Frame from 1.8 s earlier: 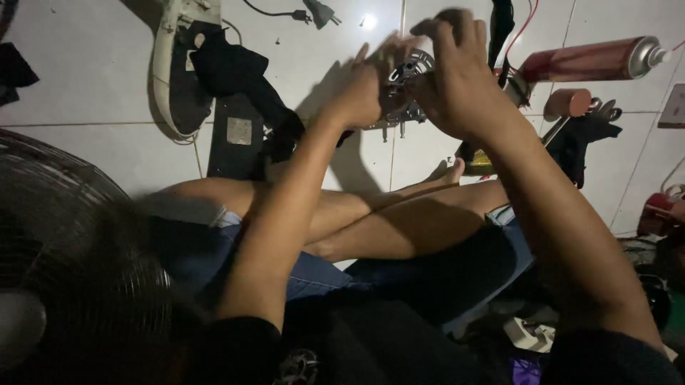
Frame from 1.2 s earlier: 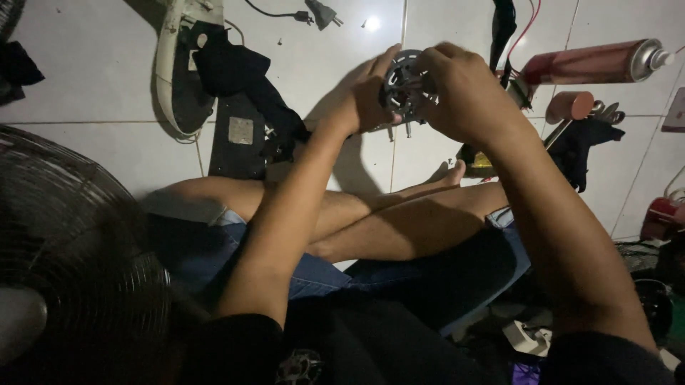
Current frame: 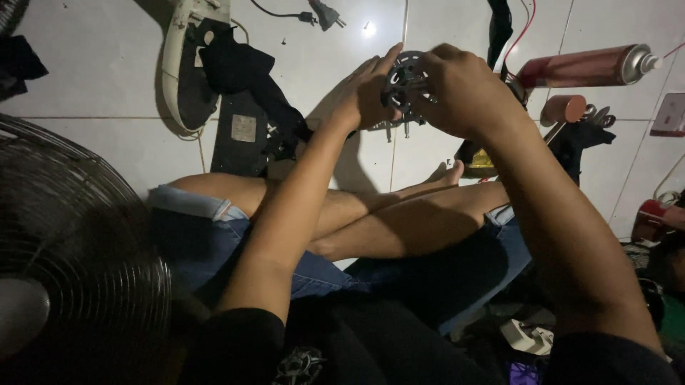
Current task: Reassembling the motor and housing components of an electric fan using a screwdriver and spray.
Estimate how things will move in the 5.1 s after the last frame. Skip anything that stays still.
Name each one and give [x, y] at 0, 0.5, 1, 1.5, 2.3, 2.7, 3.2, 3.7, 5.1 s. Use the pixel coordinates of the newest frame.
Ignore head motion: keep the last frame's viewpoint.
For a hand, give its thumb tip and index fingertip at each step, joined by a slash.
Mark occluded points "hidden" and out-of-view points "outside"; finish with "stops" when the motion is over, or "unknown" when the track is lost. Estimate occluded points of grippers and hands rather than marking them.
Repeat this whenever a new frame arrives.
red-handled screwdriver: [417, 90] [420, 87] [426, 84] [438, 90] [496, 75] [479, 81] [466, 82] [474, 76] [432, 93]
left hand: [395, 122]/[396, 44] [403, 125]/[400, 44] [397, 120]/[397, 44] [391, 113]/[388, 43] [382, 91]/[380, 77] [381, 91]/[382, 77] [386, 92]/[382, 81] stops
right hand: [421, 91]/[423, 71] [426, 86]/[429, 69] [428, 80]/[431, 61] [460, 107]/[449, 76] [472, 88]/[462, 86] [445, 99]/[451, 101] [439, 102]/[446, 99] [474, 99]/[477, 87] [433, 88]/[451, 104]

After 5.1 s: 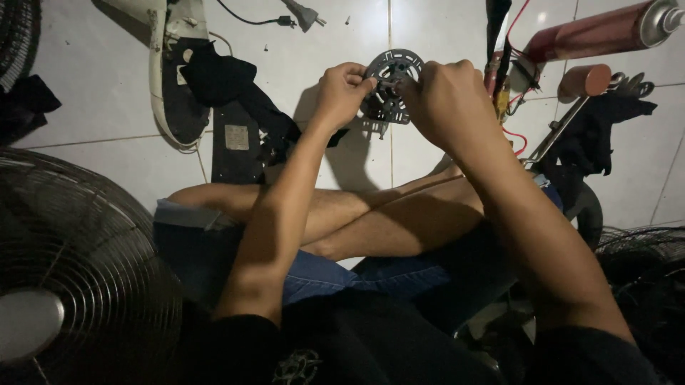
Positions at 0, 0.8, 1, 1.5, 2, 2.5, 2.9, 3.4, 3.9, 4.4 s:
red-handled screwdriver: [407, 86] [404, 81] [398, 81] [445, 97] [443, 94] [446, 103] [425, 112] [420, 107] [413, 104] [413, 107]
right hand: [406, 81]/[430, 95] [410, 78]/[427, 73] [395, 82]/[404, 67] [459, 101]/[450, 91] [454, 95]/[443, 87] [457, 107]/[460, 101] [432, 118]/[432, 106] [418, 104]/[436, 105] [419, 95]/[427, 84] [409, 107]/[429, 79]

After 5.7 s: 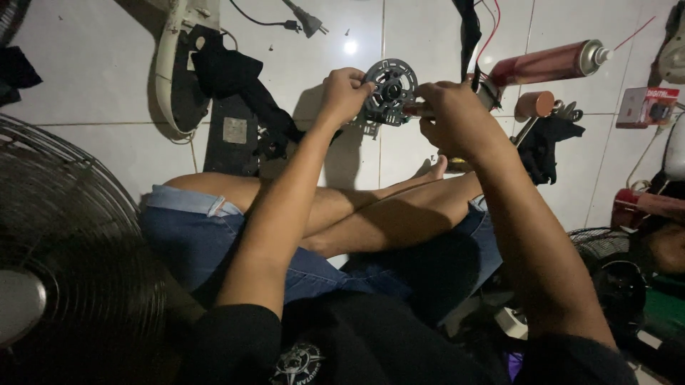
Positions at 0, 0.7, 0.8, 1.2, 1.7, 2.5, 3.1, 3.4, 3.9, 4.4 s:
red-handled screwdriver: [414, 109] [454, 74] [454, 70] [441, 72] [445, 68] [416, 93] [412, 91] [412, 90] [401, 93] [402, 98]
right hand: [430, 117]/[418, 105] [429, 97]/[427, 99] [429, 97]/[428, 95] [426, 103]/[430, 93] [434, 90]/[442, 87] [422, 100]/[430, 87] [419, 95]/[423, 85] [421, 97]/[422, 81] [403, 96]/[400, 90] [413, 108]/[397, 98]

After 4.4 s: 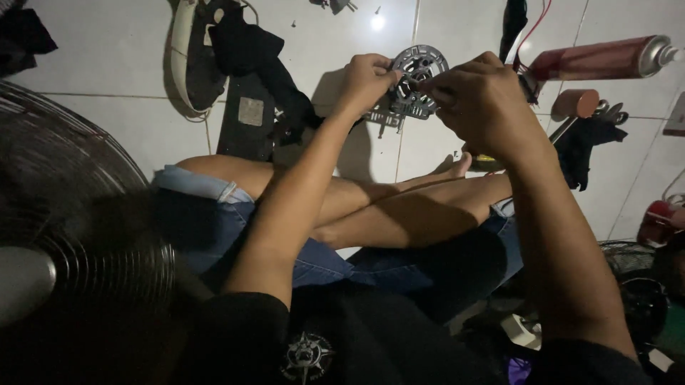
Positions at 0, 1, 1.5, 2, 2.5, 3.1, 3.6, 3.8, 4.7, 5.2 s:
red-handled screwdriver: [428, 87] [432, 86] [435, 79] [432, 83] [457, 65] [478, 78] [480, 81] [480, 80] [478, 109] [474, 105]
right hand: [439, 99]/[422, 87] [441, 95]/[435, 65] [433, 75]/[452, 76] [430, 88]/[443, 79] [468, 83]/[472, 62] [446, 96]/[457, 97] [448, 96]/[459, 96] [454, 94]/[460, 97] [481, 118]/[487, 113] [481, 107]/[485, 111]

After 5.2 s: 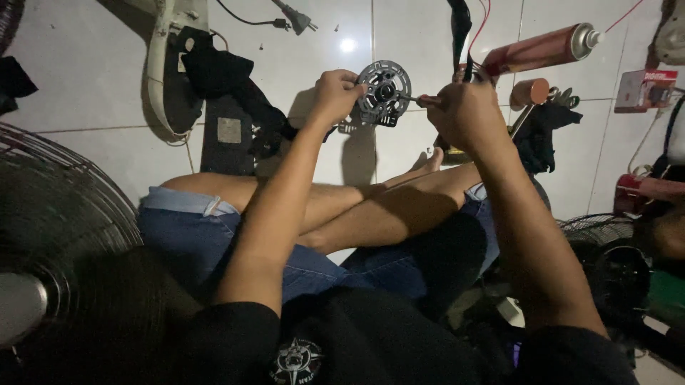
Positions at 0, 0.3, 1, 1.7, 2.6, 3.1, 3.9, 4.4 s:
red-handled screwdriver: [427, 101] [425, 95] [419, 96] [421, 97] [425, 94] [420, 96] [407, 110] [407, 110]
right hand: [434, 102]/[438, 105] [431, 98]/[429, 90] [418, 91]/[433, 79] [430, 107]/[424, 87] [437, 104]/[432, 86] [431, 103]/[423, 87] [408, 118]/[407, 106] [409, 112]/[407, 104]

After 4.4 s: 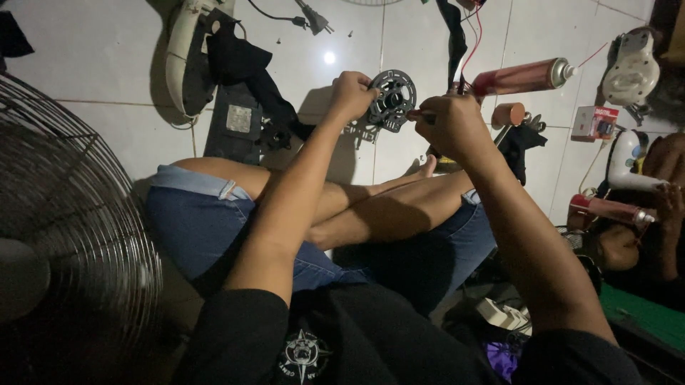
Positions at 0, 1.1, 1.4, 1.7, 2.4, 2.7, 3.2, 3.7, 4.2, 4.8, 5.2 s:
red-handled screwdriver: [418, 115] [417, 114] [416, 114] [416, 114] [435, 109] [461, 93] [432, 94] [431, 93] [433, 92] [442, 117] [426, 125]
right hand: [420, 118]/[419, 110] [425, 123]/[425, 113] [429, 123]/[425, 113] [415, 114]/[422, 106] [442, 121]/[435, 108] [490, 94]/[451, 106] [413, 115]/[413, 110] [412, 114]/[414, 109] [414, 113]/[415, 109] [449, 136]/[451, 118] [431, 136]/[432, 125]

